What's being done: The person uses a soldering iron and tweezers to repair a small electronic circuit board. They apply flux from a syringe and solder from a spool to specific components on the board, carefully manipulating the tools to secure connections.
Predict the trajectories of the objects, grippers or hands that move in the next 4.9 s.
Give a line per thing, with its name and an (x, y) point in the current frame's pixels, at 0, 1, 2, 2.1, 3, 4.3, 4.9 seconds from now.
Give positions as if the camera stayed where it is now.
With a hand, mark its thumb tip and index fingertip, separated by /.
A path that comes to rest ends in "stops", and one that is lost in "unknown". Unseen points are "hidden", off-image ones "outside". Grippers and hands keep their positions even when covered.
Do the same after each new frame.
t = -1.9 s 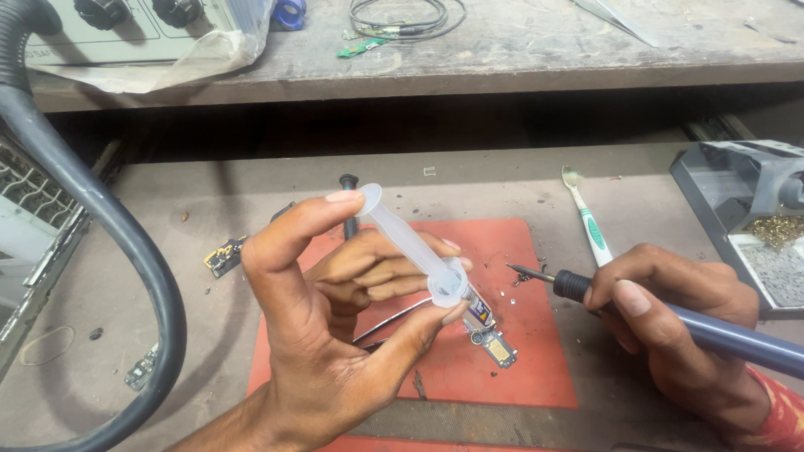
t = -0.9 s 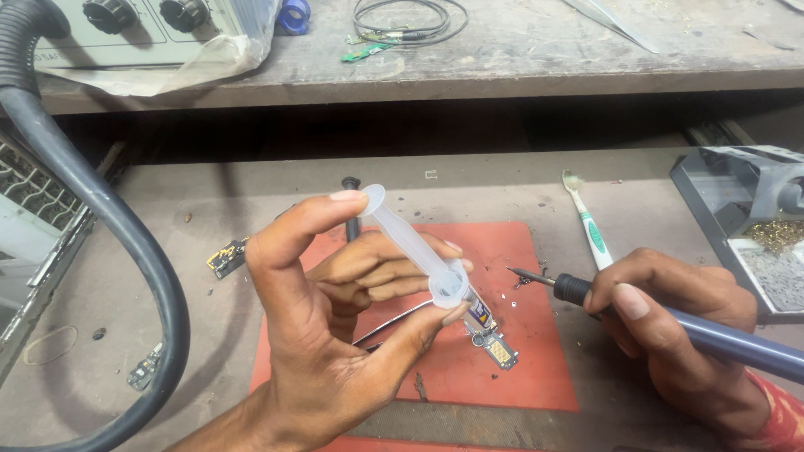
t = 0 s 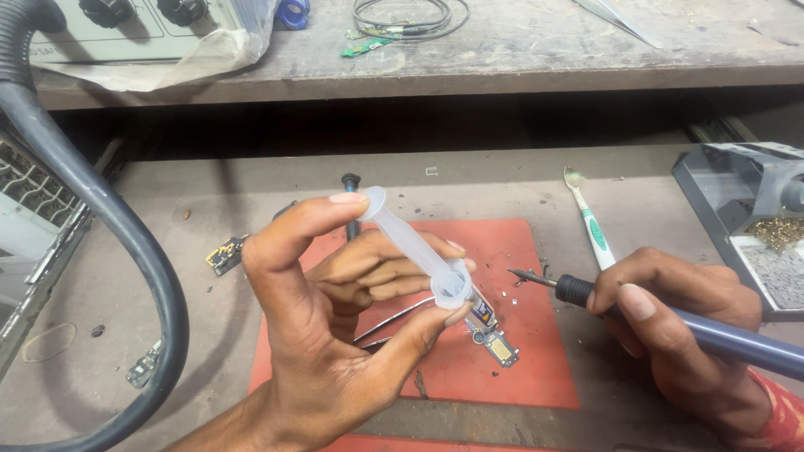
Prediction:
left hand: (456, 310)/(360, 208) (455, 312)/(364, 209) (452, 315)/(365, 213) (451, 316)/(363, 213) (457, 317)/(365, 219) (460, 321)/(368, 225) (460, 324)/(368, 235)

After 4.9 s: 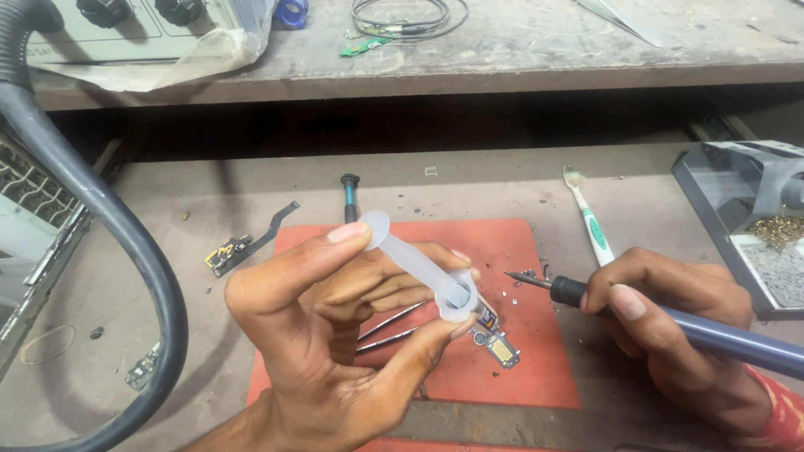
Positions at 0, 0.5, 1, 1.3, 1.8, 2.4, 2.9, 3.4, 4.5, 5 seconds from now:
flux paste syringe: (451, 290) (454, 289) (379, 213) (358, 197) (369, 201) (354, 228) (354, 253) (354, 253) (372, 296) (368, 305)
blue-handled soldering iron: (665, 320) (666, 320) (664, 318) (663, 316) (661, 319) (660, 319) (659, 320) (659, 303) (641, 264) (645, 257)
white spool of solder wire: hidden hidden (385, 268) (385, 268) (385, 268) (385, 268) (385, 268) (382, 268) (401, 256) (424, 285)
left hand: (458, 326)/(365, 237) (459, 326)/(367, 234) (383, 230)/(243, 146) (365, 212)/(248, 123) (368, 210)/(293, 180) (328, 202)/(315, 170) (323, 206)/(318, 180) (410, 276)/(393, 231) (411, 268)/(419, 228) (422, 294)/(441, 248)
right hand: (627, 292)/(602, 305) (629, 292)/(604, 304) (627, 291)/(604, 300) (627, 288)/(602, 297) (624, 291)/(600, 299) (623, 292)/(599, 300) (624, 293)/(601, 300) (636, 274)/(602, 288) (609, 274)/(597, 248) (630, 254)/(608, 238)

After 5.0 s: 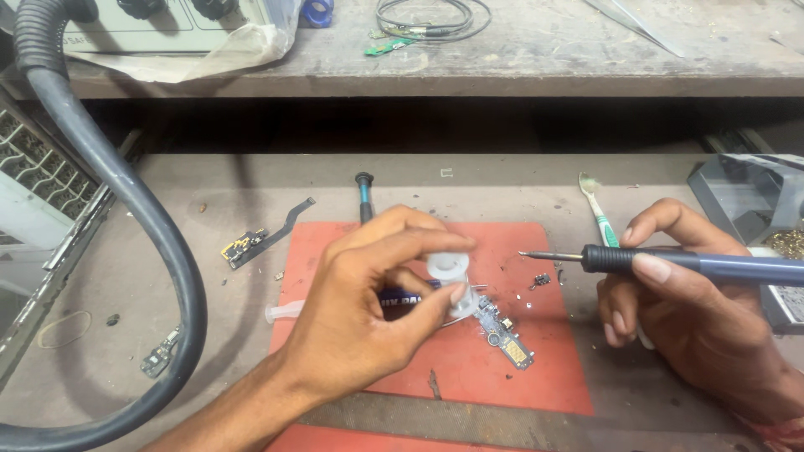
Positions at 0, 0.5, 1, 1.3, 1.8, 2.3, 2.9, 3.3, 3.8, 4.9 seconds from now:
flux paste syringe: (396, 299) (383, 283) (394, 309) (403, 307) stops
blue-handled soldering iron: (670, 264) (665, 268) (663, 281) (665, 284) (661, 286) stops
white spool of solder wire: (452, 281) (440, 271) (460, 281) (473, 286) stops
left hand: (448, 291)/(469, 246) (447, 282)/(459, 238) (466, 294)/(471, 247) (478, 306)/(479, 255) (474, 301)/(483, 262) (473, 299)/(480, 260) (473, 301)/(481, 259) (475, 301)/(480, 260) (474, 305)/(482, 265) (475, 311)/(486, 268)
right hand: (655, 261)/(632, 244) (652, 266)/(627, 252) (643, 266)/(624, 272) (650, 262)/(631, 272) (649, 268)/(629, 274) (644, 268)/(628, 272) stops

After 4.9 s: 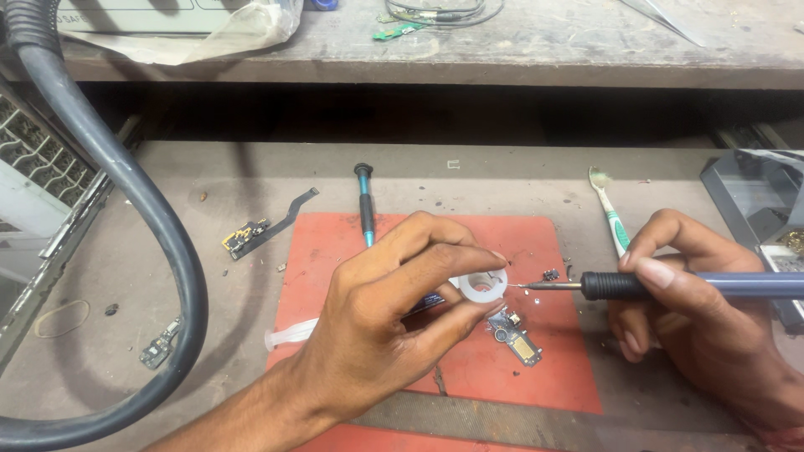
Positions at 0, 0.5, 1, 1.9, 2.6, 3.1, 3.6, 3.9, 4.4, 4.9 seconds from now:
white spool of solder wire: (482, 284) (480, 282) (482, 285) (472, 271) (484, 295) (485, 296) (489, 298) stops
left hand: (484, 305)/(497, 261) (484, 303)/(494, 261) (484, 305)/(495, 263) (470, 295)/(501, 248) (480, 316)/(513, 268) (480, 317)/(517, 267) (487, 320)/(521, 271) (487, 323)/(524, 275) (491, 323)/(524, 274) (480, 324)/(523, 270)

